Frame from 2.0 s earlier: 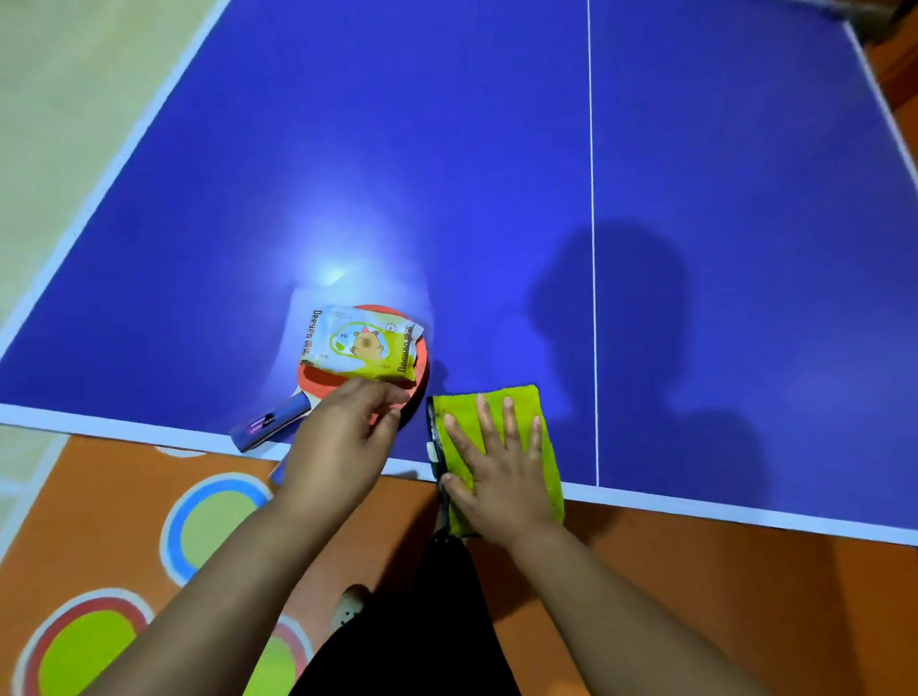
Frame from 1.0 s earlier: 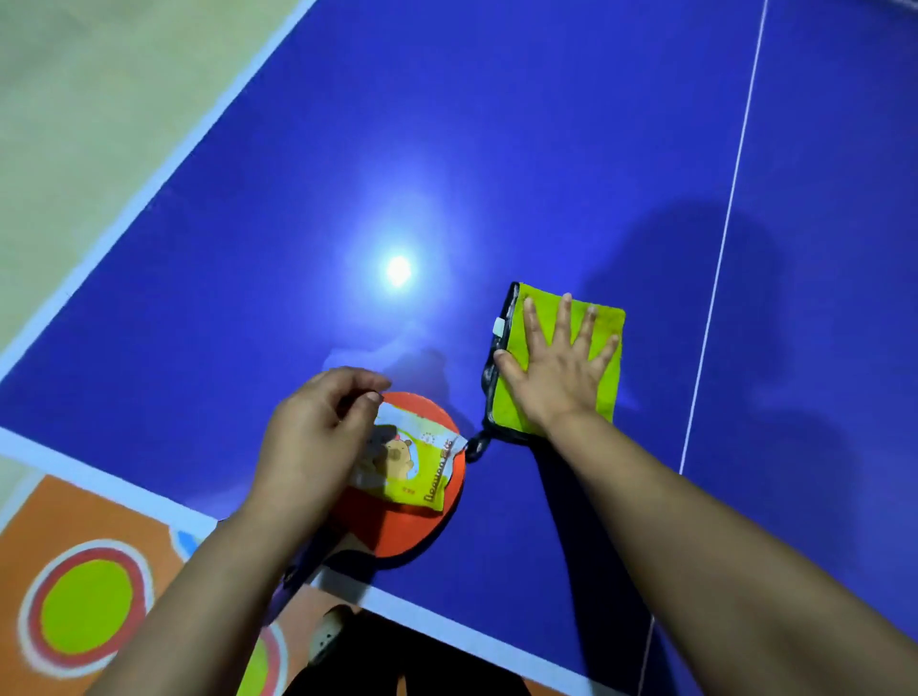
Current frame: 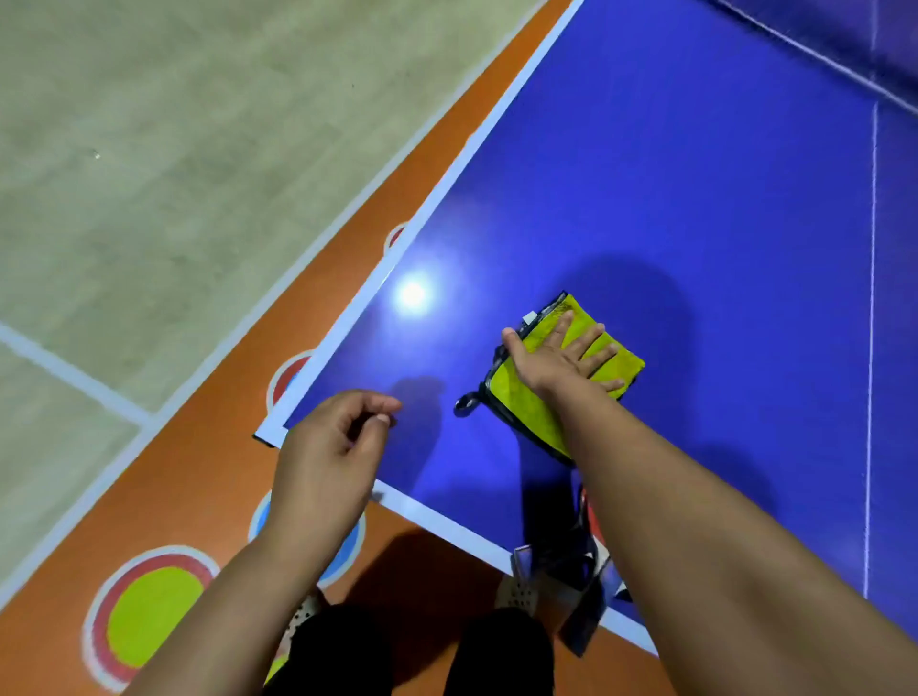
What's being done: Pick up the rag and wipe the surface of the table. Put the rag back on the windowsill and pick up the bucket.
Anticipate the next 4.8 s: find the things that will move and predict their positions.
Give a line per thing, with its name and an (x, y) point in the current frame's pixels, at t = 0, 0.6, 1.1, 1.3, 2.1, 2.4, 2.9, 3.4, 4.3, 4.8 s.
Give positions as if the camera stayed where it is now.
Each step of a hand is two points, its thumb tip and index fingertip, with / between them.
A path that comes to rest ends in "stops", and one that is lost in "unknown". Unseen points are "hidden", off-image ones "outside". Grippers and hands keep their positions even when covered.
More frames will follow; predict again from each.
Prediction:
yellow-green rag with dark trim: (562, 376) (479, 439) (443, 384) (372, 284) outside outside outside outside outside outside
left hand: (376, 413)/(401, 407) (389, 332)/(412, 332) (366, 181)/(383, 173) (301, 97)/(314, 89) outside outside outside outside outside outside
right hand: (498, 332)/(567, 313) (411, 399)/(496, 370) (407, 360)/(458, 329) (361, 260)/(393, 239) outside outside outside outside outside outside

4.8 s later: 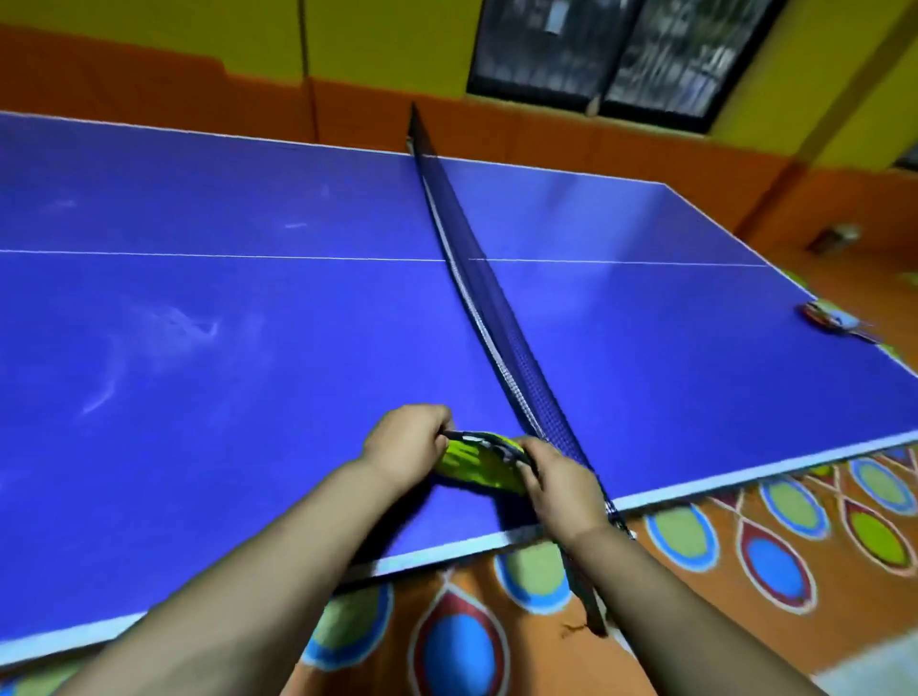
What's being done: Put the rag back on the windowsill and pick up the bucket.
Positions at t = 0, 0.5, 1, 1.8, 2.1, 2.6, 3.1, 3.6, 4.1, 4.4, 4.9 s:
yellow-green rag with dark trim: (480, 464) (511, 496) (509, 495) (463, 374) (448, 319) (430, 267) (422, 282) (450, 386) (447, 498) (419, 474) (402, 327)
left hand: (439, 432)/(446, 430) (408, 505)/(424, 495) (400, 477)/(403, 486) (383, 330)/(378, 323) (360, 306)/(346, 302) (362, 313)/(347, 309) (362, 312)/(347, 308) (358, 335)/(345, 318) (285, 434)/(280, 413) (287, 420)/(284, 402) (316, 348)/(309, 327)
right hand: (517, 460)/(509, 438) (515, 537)/(508, 519) (485, 508)/(483, 480) (440, 379)/(445, 350) (425, 316)/(432, 298) (403, 264)/(417, 248) (398, 285)/(398, 268) (421, 394)/(420, 367) (411, 478)/(447, 453) (388, 446)/(435, 432) (374, 314)/(407, 303)

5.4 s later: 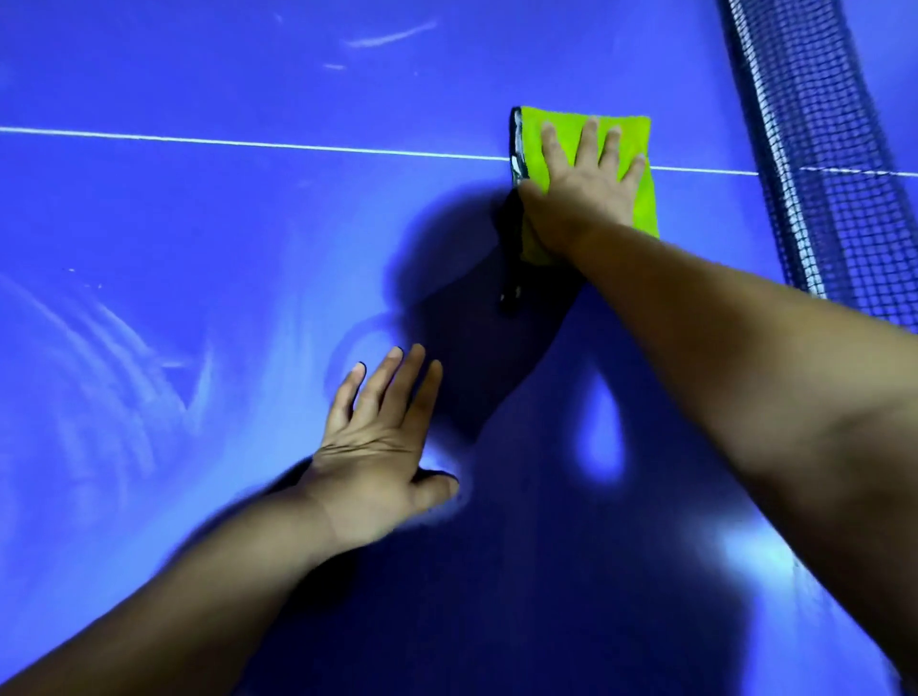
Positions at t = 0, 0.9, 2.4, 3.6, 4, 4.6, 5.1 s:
yellow-green rag with dark trim: (584, 187) outside (437, 420) (312, 449) outside outside (185, 512)
left hand: (452, 483)/(431, 369) (356, 674)/(352, 551) (139, 645)/(101, 467) (168, 619)/(122, 467) outside outside outside
right hand: (524, 182)/(553, 126) outside/(487, 625) (367, 384)/(450, 332) (250, 473)/(257, 374) outside outside (125, 466)/(220, 422)

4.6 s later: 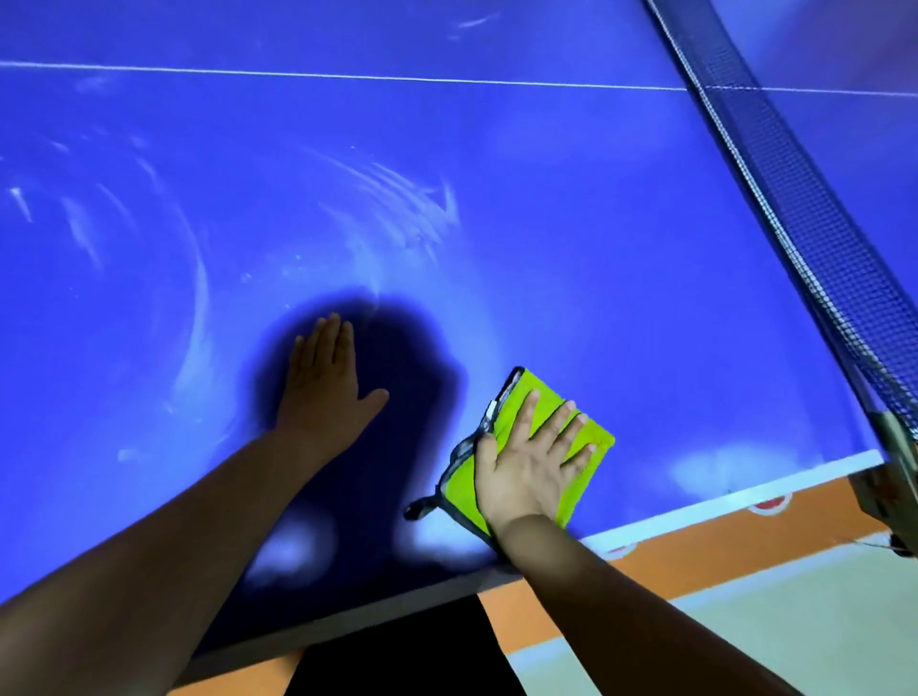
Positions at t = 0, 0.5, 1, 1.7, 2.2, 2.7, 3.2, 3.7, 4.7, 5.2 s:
yellow-green rag with dark trim: (526, 462) (467, 251) (438, 122) (397, 134) (417, 327) (399, 534) (343, 408) (342, 214) (269, 125) (260, 335)
left hand: (384, 388)/(339, 315) (323, 260)/(270, 200) (316, 221)/(269, 180) (319, 222)/(270, 181) (290, 265)/(247, 224) (213, 407)/(180, 361) (182, 346)/(139, 288) (179, 236)/(141, 179) (153, 229)/(134, 175) (163, 257)/(127, 185)
right hand: (489, 435)/(535, 394) (433, 229)/(477, 202) (396, 104)/(438, 82) (372, 145)/(351, 99) (386, 340)/(368, 292) (356, 528)/(385, 455) (311, 370)/(374, 338) (307, 187)/(357, 163) (243, 140)/(218, 92) (228, 351)/(214, 294)

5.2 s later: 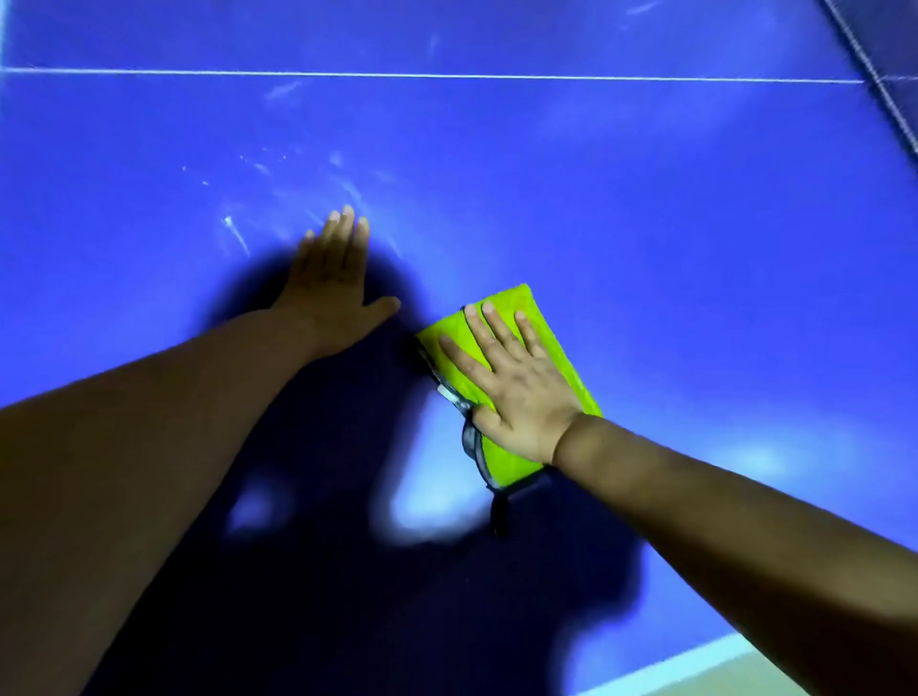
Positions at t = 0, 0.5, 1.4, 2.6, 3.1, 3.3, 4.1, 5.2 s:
yellow-green rag with dark trim: (508, 386) (495, 657) (407, 391) (411, 396) (397, 395) (394, 373) (388, 103) (328, 317)
left hand: (398, 300)/(359, 221) (283, 498)/(271, 387) (301, 422)/(297, 360) (463, 429)/(473, 355) (288, 394)/(273, 322) (185, 310)/(113, 227) (188, 295)/(134, 274) (198, 349)/(106, 226)
right hand: (479, 405)/(449, 339) (442, 651)/(475, 551) (369, 361)/(403, 300) (523, 397)/(537, 366) (347, 375)/(377, 310) (321, 364)/(366, 293) (342, 98)/(379, 51) (261, 350)/(262, 276)

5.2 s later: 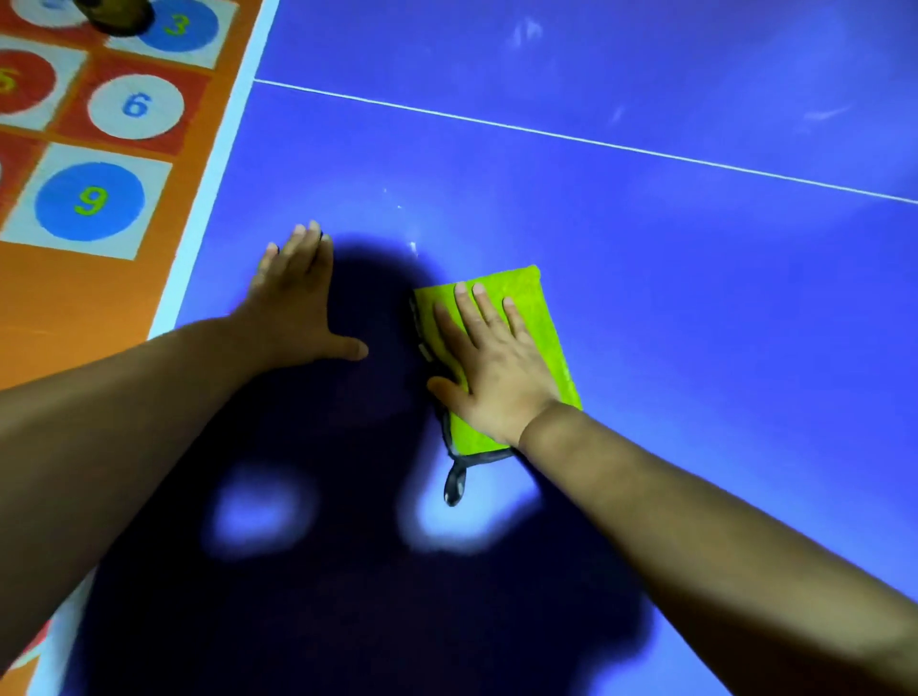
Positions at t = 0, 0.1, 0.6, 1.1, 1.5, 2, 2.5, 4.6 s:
yellow-green rag with dark trim: (495, 360) (489, 416) outside outside (432, 384) (457, 193) (417, 139) (333, 249)
left hand: (371, 362)/(325, 235) (359, 360)/(322, 249) (189, 581)/(166, 480) (148, 558)/(130, 445) (266, 327)/(229, 242) (253, 330)/(235, 221) (262, 354)/(233, 227) (197, 317)/(163, 199)
right hand: (433, 379)/(440, 307) (421, 435)/(436, 354) outside/(425, 616) outside/(407, 627) (377, 337)/(465, 312) (409, 165)/(474, 139) (376, 140)/(383, 91) (288, 214)/(362, 193)

